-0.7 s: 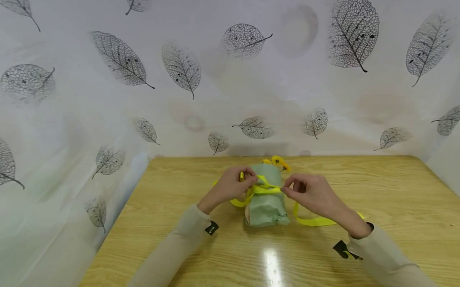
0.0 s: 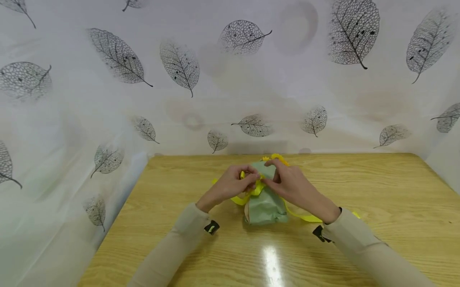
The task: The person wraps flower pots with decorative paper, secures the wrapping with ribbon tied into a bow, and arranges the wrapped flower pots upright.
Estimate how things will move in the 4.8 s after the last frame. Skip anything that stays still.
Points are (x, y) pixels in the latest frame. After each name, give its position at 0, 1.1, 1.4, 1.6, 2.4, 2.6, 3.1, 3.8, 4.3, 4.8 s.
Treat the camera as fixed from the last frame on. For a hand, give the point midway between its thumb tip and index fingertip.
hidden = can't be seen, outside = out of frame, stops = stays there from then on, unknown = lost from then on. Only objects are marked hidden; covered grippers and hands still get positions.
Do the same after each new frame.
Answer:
left hand: (259, 179) (264, 182) (260, 177) (258, 174) (251, 176) (247, 177) (242, 179) (236, 188) (237, 187) (237, 191)
right hand: (265, 177) (270, 182) (269, 189) (270, 193) (285, 176) (296, 180) (295, 180) (305, 190) stops

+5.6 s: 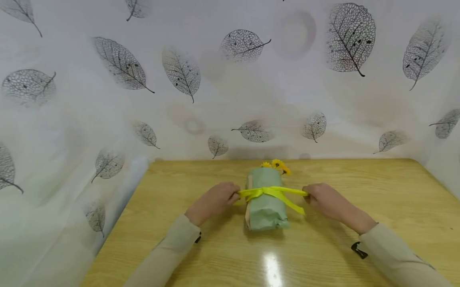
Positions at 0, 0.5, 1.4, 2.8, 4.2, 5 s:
green paper-wrapped pot of yellow flowers: (267, 199) (267, 199) (266, 198) (264, 188) stops
yellow ribbon: (264, 191) (263, 190) (264, 190) (262, 193) (260, 207) (260, 205)
left hand: (238, 196) (235, 176) (252, 200) (253, 193) stops
right hand: (306, 198) (295, 181) (279, 191) (275, 182) (270, 188) (270, 186)

